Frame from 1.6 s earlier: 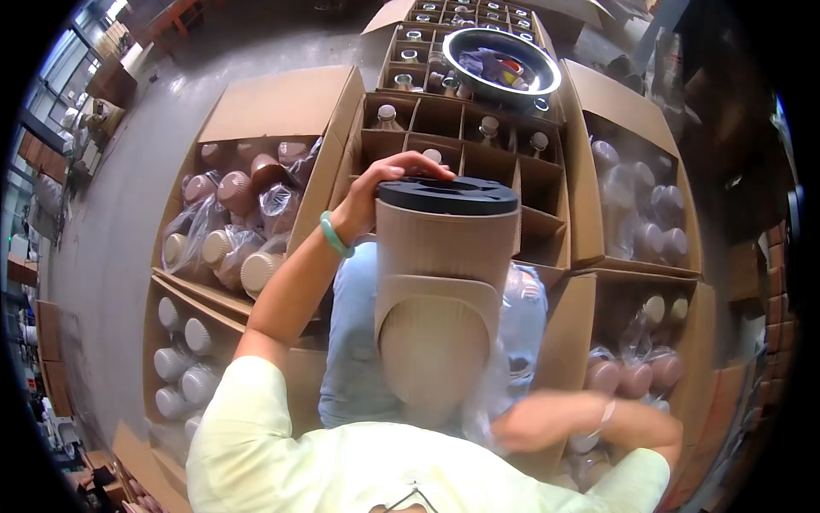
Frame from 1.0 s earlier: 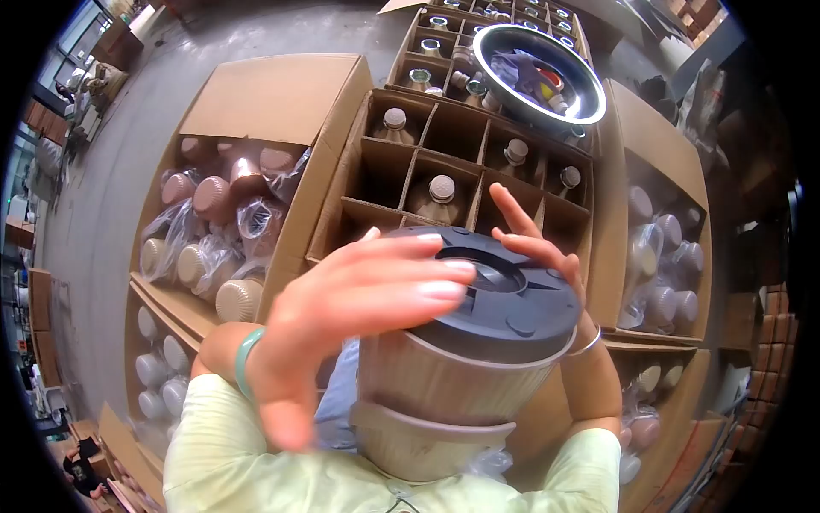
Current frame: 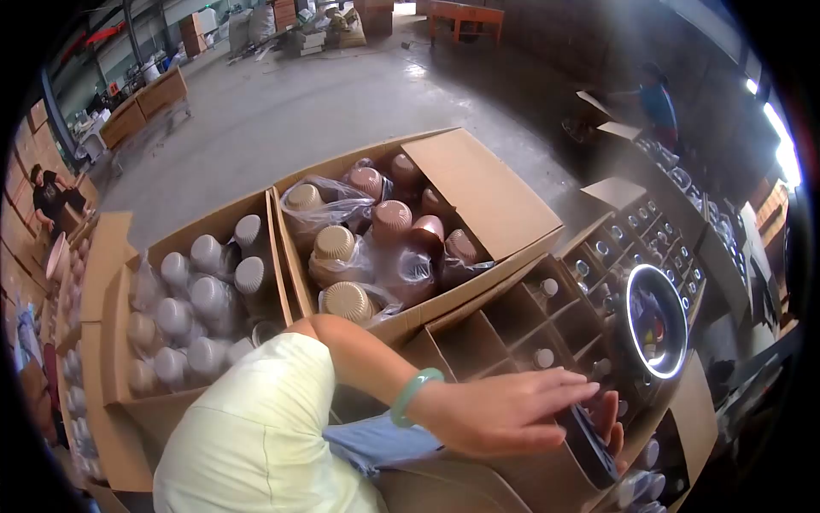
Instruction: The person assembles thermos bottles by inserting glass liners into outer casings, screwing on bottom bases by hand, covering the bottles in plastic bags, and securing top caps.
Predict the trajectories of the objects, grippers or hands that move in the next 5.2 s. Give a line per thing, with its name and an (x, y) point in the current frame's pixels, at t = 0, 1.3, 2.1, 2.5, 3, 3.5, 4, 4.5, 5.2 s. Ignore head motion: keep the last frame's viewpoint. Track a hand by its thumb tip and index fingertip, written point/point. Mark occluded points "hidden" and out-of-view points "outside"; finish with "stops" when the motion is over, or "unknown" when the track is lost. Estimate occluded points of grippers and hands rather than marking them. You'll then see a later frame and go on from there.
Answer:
mauve ribbed thermos casing: (493, 481) (469, 490) (474, 482) (474, 482) (474, 482) (474, 482) (474, 482) (467, 494) (463, 494)
black threaded thermos base: (589, 442) (580, 448) (624, 415) (605, 425) (605, 425) (605, 425) (605, 425) (605, 425) (598, 444)
silvered glass liner: (543, 360) (543, 360) (543, 360) (543, 360) (539, 365) (670, 380) (639, 427) (571, 481) (560, 489)
left hand: (556, 437)/(587, 384) (584, 408)/(625, 386) (600, 394)/(626, 359) (553, 364)/(567, 340) (542, 371)/(550, 342) (669, 335)/(661, 285) (598, 347)/(622, 343) (556, 422)/(584, 423) (553, 438)/(557, 449)
right hand: (622, 451)/(627, 409) (621, 434)/(605, 398) (657, 497)/(698, 418) (544, 424)/(561, 407) (536, 438)/(546, 422) (644, 451)/(643, 400) (636, 467)/(641, 412) (616, 498)/(579, 467) (644, 431)/(616, 438)

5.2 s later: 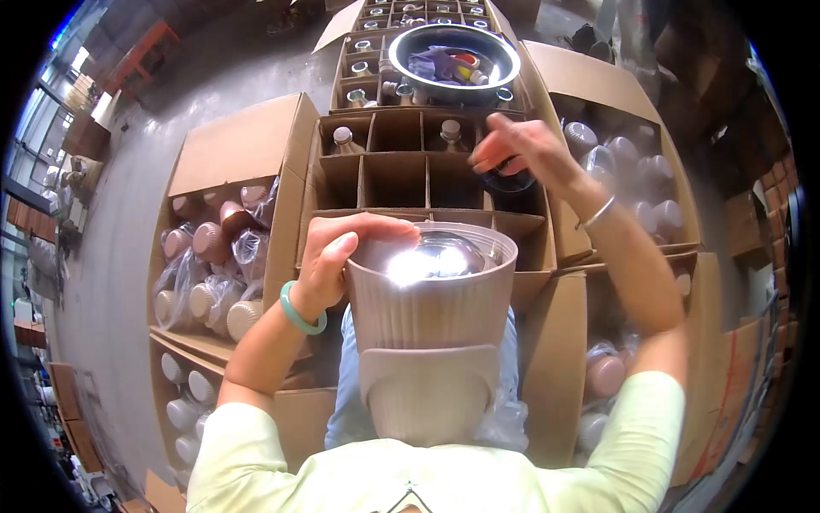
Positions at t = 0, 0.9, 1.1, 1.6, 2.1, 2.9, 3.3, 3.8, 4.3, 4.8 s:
black threaded thermos base: (509, 177) (476, 142) (465, 108) (464, 89) (483, 101) (448, 216) (447, 215) (432, 219) (445, 225) (454, 209)
silvered glass liner: (436, 260) (420, 244) (420, 244) (420, 244) (420, 244) hidden hidden hidden hidden hidden
left hand: (352, 237)/(406, 232) (423, 249)/(463, 209) (419, 105)/(433, 129) (423, 115)/(432, 39) (440, 143)/(464, 71) (332, 178)/(403, 153) (331, 192)/(399, 159) (321, 190)/(385, 146) (348, 195)/(383, 182) (326, 227)/(371, 166)
right hand: (488, 124)/(481, 158) (522, 134)/(520, 112) (488, 155)/(513, 94) (479, 16)/(451, 22) (507, 18)/(454, 37) (496, 244)/(431, 195) (486, 242)/(421, 201) (488, 223)/(420, 198) (503, 182)/(415, 208) (482, 138)/(430, 186)

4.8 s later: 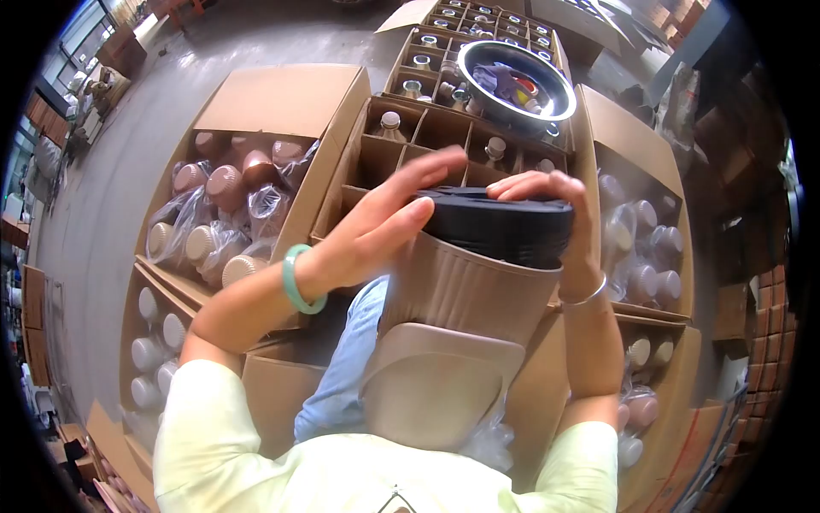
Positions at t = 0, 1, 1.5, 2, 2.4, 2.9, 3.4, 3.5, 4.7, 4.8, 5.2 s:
mauve ribbed thermos casing: (455, 340) (483, 476) (430, 486) (439, 404) (458, 418) (459, 373) (448, 354) (451, 358) (453, 380) (450, 378) (443, 379)
black threaded thermos base: (495, 223) (633, 251) (654, 249) (639, 273) (639, 230) (520, 214) (486, 241) (489, 246) (516, 269) (496, 261) (481, 269)
silvered glass liner: hidden outside (480, 431) (492, 302) (505, 319) (490, 276) hidden hidden hidden hidden hidden
left hand: (425, 203)/(462, 159) outside (462, 442)/(526, 415) (465, 352)/(474, 293) (528, 337)/(498, 312) (374, 165)/(429, 131) (385, 213)/(450, 164) (390, 222)/(451, 185) (449, 278)/(486, 233) (409, 235)/(456, 228) (401, 208)/(466, 215)
right hand: (568, 170)/(503, 197) (697, 312)/(681, 248) (729, 307)/(729, 258) (697, 309)/(690, 268) (702, 271)/(686, 226) (635, 180)/(561, 203) (615, 183)/(521, 218) (605, 183)/(522, 224) (550, 202)/(488, 205) (577, 207)/(509, 208) (544, 294)/(525, 246)

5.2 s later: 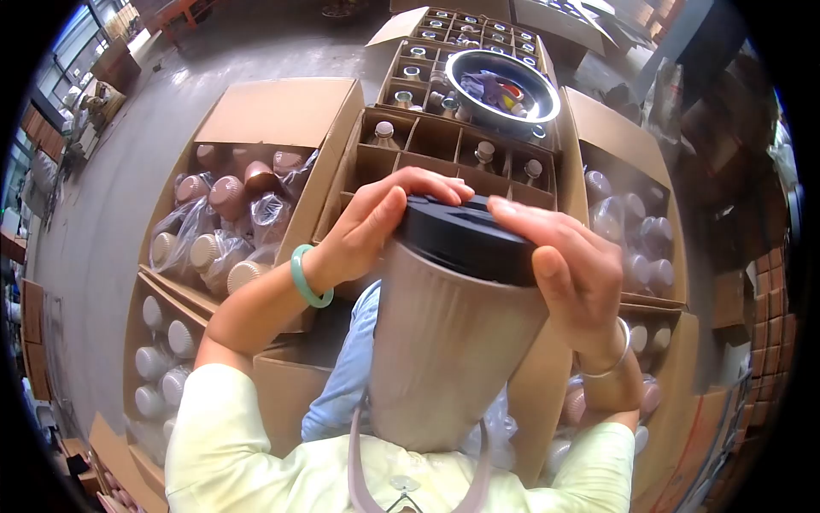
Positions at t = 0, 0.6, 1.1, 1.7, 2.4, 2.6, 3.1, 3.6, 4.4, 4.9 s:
mauve ribbed thermos casing: (446, 344) (449, 356) (432, 341) (405, 334) (443, 344) (437, 342) (454, 374) (465, 355) (455, 334) (449, 337)
black threaded thermos base: (471, 237) (467, 250) (486, 237) (473, 214) (477, 239) (461, 227) (509, 266) (500, 238) (486, 222) (477, 223)
left hand: (403, 190)/(457, 198) (383, 183)/(468, 215) (377, 262)/(437, 195) (413, 163)/(457, 182) (399, 181)/(460, 202) (427, 179)/(476, 190) (506, 349)/(486, 232) (391, 212)/(468, 193) (415, 137)/(466, 173) (434, 170)/(467, 196)
right hand: (525, 251)/(506, 216) (529, 263)/(517, 235) (537, 237)/(517, 224) (502, 221)/(477, 219) (559, 222)/(507, 215) (532, 214)/(469, 204) (569, 243)/(514, 243) (600, 283)/(528, 219) (564, 223)/(522, 198) (574, 255)/(495, 191)

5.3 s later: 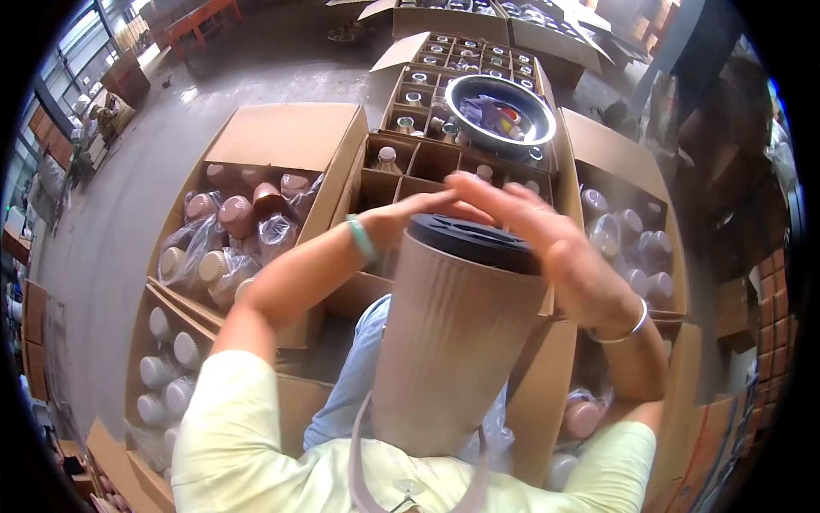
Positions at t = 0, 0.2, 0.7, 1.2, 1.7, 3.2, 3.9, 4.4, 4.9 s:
mauve ribbed thermos casing: (448, 344) (448, 346) (441, 355) (406, 359) (437, 353) (407, 380) (452, 352) stops
black threaded thermos base: (475, 242) (470, 247) (435, 244) (388, 257) (439, 256) (425, 278) (489, 261) stops
clear plastic bag: (495, 446) (495, 446) (495, 446) (495, 446) (495, 446) (495, 446) (544, 206) (469, 197) (454, 276)
left hand: (440, 184)/(478, 210) (446, 180)/(479, 231) (472, 174)/(493, 225) (464, 185)/(491, 243) (459, 192)/(478, 230) (398, 247)/(452, 242) (476, 193)/(459, 167) (404, 198)/(401, 189) (362, 464)/(414, 381)
right hand: (539, 260)/(469, 193) (527, 262)/(480, 239) (466, 264)/(435, 205) (450, 250)/(415, 209) (487, 273)/(462, 250) (525, 409)/(529, 351) (553, 141)/(546, 127) (563, 248)/(560, 244) (561, 339)/(574, 332)

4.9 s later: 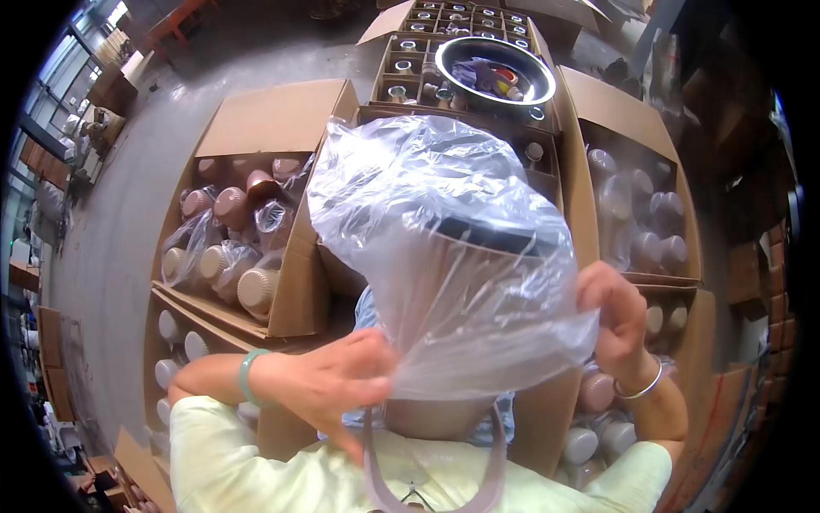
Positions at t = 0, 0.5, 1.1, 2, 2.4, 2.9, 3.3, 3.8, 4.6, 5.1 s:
mauve ribbed thermos casing: (455, 327) (453, 309) (451, 413) (653, 338) (604, 338) stops
black threaded thermos base: (493, 233) (471, 180) (521, 275) hidden hidden hidden hidden hidden hidden hidden
clear plastic bag: (448, 256) (463, 275) (504, 398) (625, 376) (599, 350) (599, 350) hidden hidden hidden hidden
tan ribbed thermos with copper ring: (653, 319) (653, 319) (653, 319) (653, 319) (653, 319) (623, 324) (693, 348) (429, 386) (466, 419) (428, 353)
clear plastic bag: hidden (634, 361) (634, 361) (634, 361) (634, 361) (608, 341) (675, 391) (457, 474) (377, 376) (443, 252)
left hand: (364, 461)/(405, 381) (387, 397)/(377, 374) outside/(416, 410) (680, 341)/(662, 319) (587, 363)/(576, 331) (474, 349)/(479, 316) (535, 332)/(548, 284) (270, 238)/(387, 218) (352, 316)/(374, 314) (437, 183)/(439, 184)
right hand: (572, 321)/(586, 314) (524, 382)/(515, 381) (500, 449)/(510, 451) (674, 286)/(665, 277) (646, 329)/(647, 327) (610, 354)/(611, 349) (669, 382)/(683, 366) (516, 390)/(562, 339) (607, 475)/(682, 404) (477, 433)/(477, 425)

